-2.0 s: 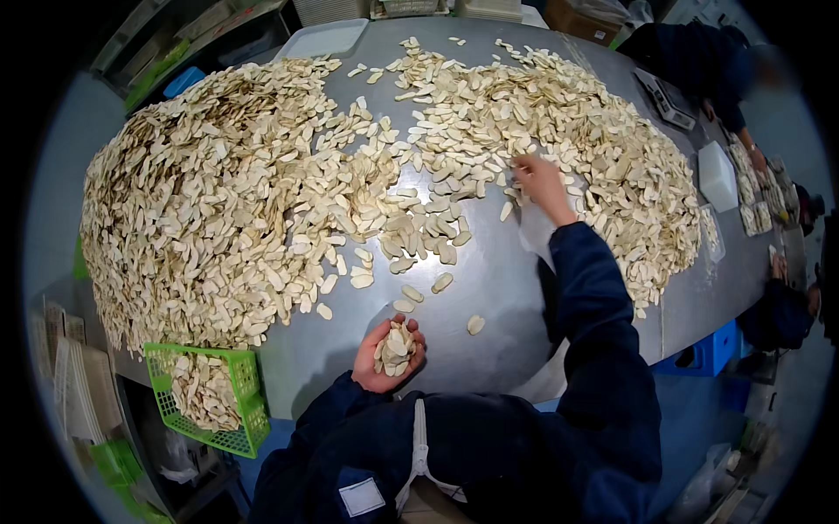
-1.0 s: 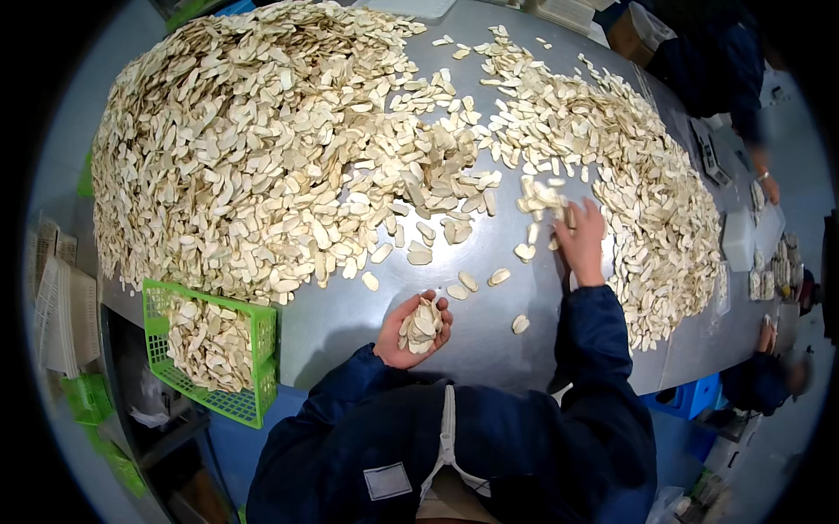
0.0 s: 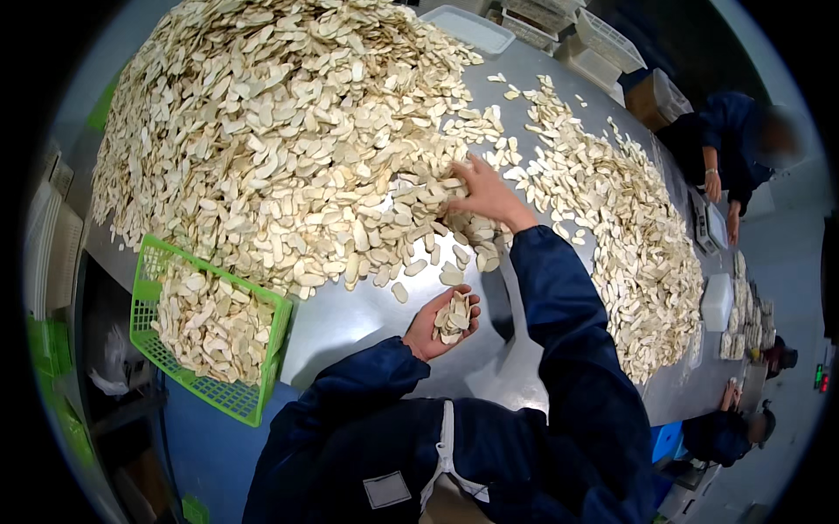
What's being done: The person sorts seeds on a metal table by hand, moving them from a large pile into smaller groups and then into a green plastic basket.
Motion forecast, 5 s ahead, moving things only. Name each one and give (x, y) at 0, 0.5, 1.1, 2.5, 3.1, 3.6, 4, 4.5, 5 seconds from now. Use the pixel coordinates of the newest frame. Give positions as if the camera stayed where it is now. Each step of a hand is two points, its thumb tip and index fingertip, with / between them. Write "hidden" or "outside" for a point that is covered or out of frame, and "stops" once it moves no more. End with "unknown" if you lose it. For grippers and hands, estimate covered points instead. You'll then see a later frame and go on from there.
handful of pale dried slices: (454, 317) (461, 328) (455, 327) (450, 348) (450, 349) (451, 349) (444, 358) (437, 368) (431, 359)
left hand: (450, 290)/(464, 288) (461, 300)/(475, 301) (454, 299)/(468, 299) (454, 319)/(465, 319) (452, 319)/(465, 320) (453, 320)/(467, 321) (449, 329)/(464, 327) (443, 337)/(455, 342) (430, 328)/(444, 327)
right hand: (451, 206)/(458, 164) (555, 229)/(549, 228) (499, 324)/(504, 300) (533, 306)/(543, 288) (566, 281)/(565, 281) (545, 292)/(547, 289) (510, 326)/(513, 322) (520, 329)/(517, 322) (503, 349)/(508, 332)

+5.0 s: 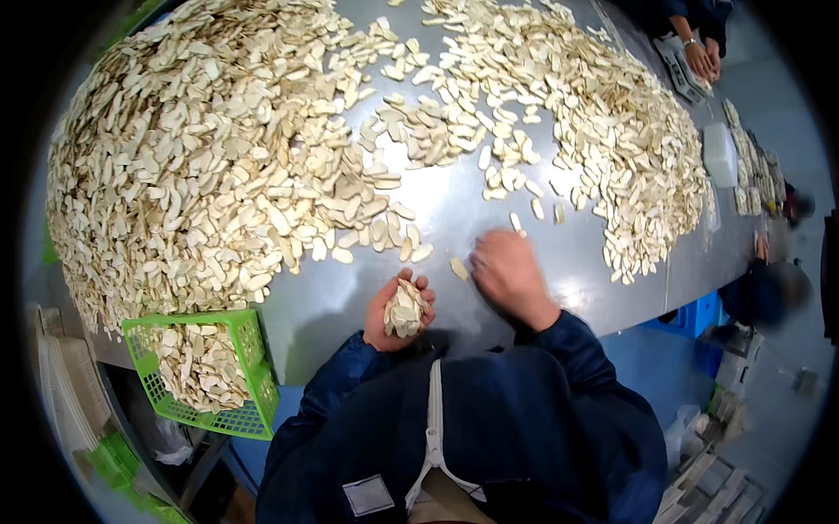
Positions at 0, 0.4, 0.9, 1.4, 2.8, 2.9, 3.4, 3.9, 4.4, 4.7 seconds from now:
handful of pale dried slices: (405, 309) (406, 306) (423, 294) (442, 280) (438, 287) stops
left hand: (393, 276)/(405, 271) (397, 276)/(409, 267) (417, 264)/(428, 258) (437, 249)/(453, 246) (433, 255)/(446, 255) stops
right hand: (481, 272)/(476, 252) (554, 169)/(564, 150) (499, 159)/(494, 148) (440, 90)/(444, 87) (558, 90)/(562, 78) (531, 71)/(539, 61) (584, 105)/(587, 101) (544, 111)/(549, 103) (534, 66)/(537, 68) (525, 73)/(531, 79)

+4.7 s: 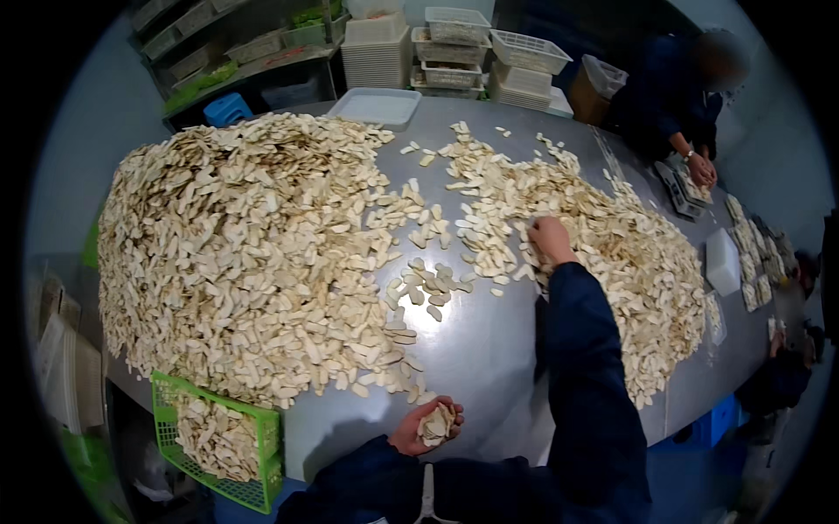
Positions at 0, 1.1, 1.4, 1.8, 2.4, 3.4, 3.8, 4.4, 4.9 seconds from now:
right hand: (529, 231)/(535, 235) (556, 242)/(558, 241) (527, 248)/(531, 250) (544, 251)/(546, 252) (521, 281)/(525, 282) (454, 278)/(460, 268) (454, 277)/(455, 265) (525, 248)/(525, 240) (550, 204)/(551, 199)

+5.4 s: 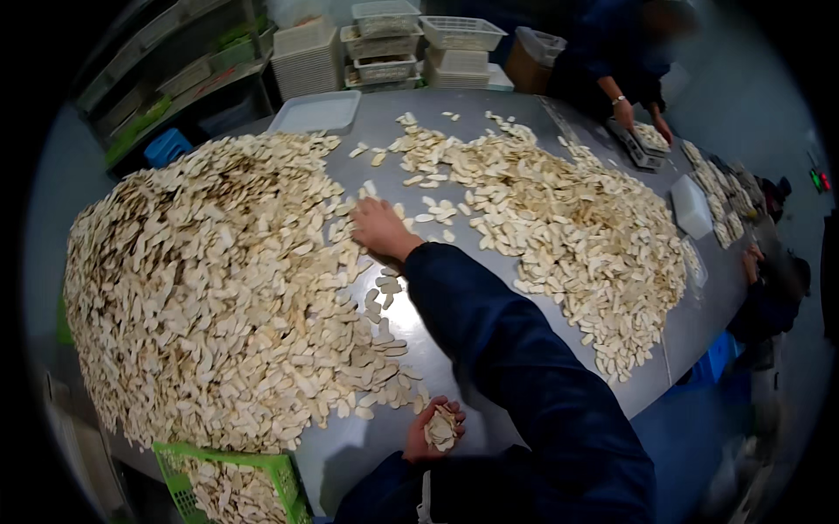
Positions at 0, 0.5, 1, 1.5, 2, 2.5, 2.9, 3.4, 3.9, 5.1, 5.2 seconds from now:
left hand: (430, 403)/(440, 400) (441, 400)/(454, 399) (448, 401)/(466, 400) (446, 398)/(464, 396) (427, 405)/(440, 400) (438, 408)/(453, 407) (435, 408)/(450, 404) (442, 411)/(459, 411) stops
right hand: (354, 230)/(352, 213) (465, 238)/(464, 224) (337, 267)/(326, 244) (447, 284)/(441, 282) (355, 375)/(325, 353) (469, 303)/(460, 294) (447, 278)/(440, 269) (439, 281)/(430, 274) (456, 332)/(459, 317) (469, 333)/(479, 305) (464, 338)/(469, 313)

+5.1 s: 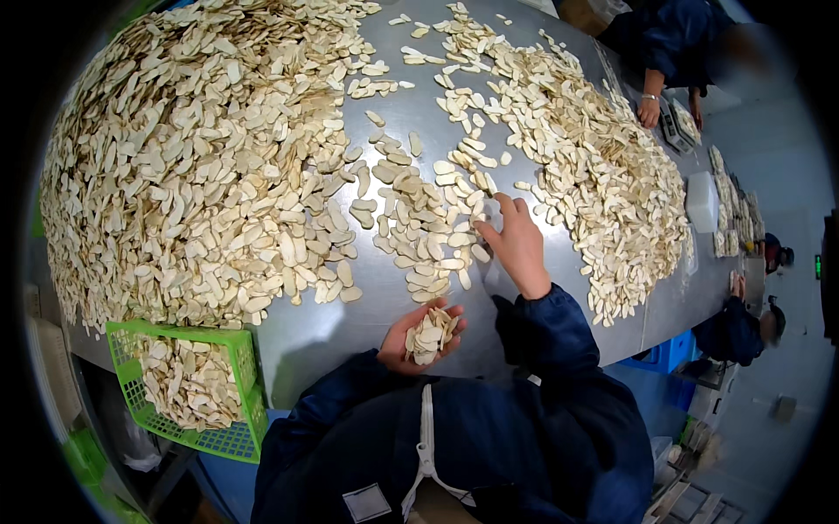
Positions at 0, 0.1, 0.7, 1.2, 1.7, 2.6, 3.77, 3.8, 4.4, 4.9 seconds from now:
handful of pale dried slices: (430, 335) (431, 336) (432, 335) (432, 337) (434, 336) (438, 341) (435, 352) stops
left hand: (426, 305)/(442, 299) (426, 308)/(443, 304) (428, 303)/(442, 304) (429, 305)/(444, 307) (430, 306)/(446, 307) (438, 311)/(454, 314) (436, 327)/(457, 331) (436, 327)/(457, 331) (440, 334)/(462, 337) (435, 329)/(452, 336)
right hand: (482, 224)/(498, 198) (473, 229)/(485, 204) (464, 159)/(470, 157) (467, 163)/(476, 163) (461, 118)/(468, 114) (461, 187)/(462, 167) (435, 249)/(441, 238) (441, 242)/(447, 235) (470, 240)/(471, 233) (480, 285)/(482, 271)

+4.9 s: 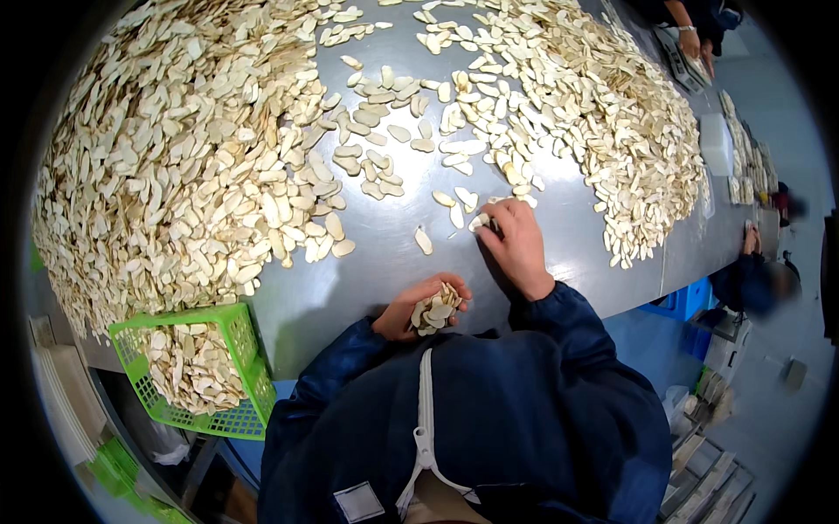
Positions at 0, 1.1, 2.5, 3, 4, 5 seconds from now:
handful of pale dried slices: (437, 309) (437, 301) (405, 268) (412, 268) stops
left hand: (439, 278)/(458, 285) (437, 270)/(458, 274) (394, 238)/(402, 225) (401, 238)/(412, 230) stops
right hand: (485, 226)/(486, 210) (608, 102)/(619, 85) (410, 191)/(413, 182) (440, 94)/(442, 93) (441, 194)/(436, 188) (463, 82)/(465, 75)

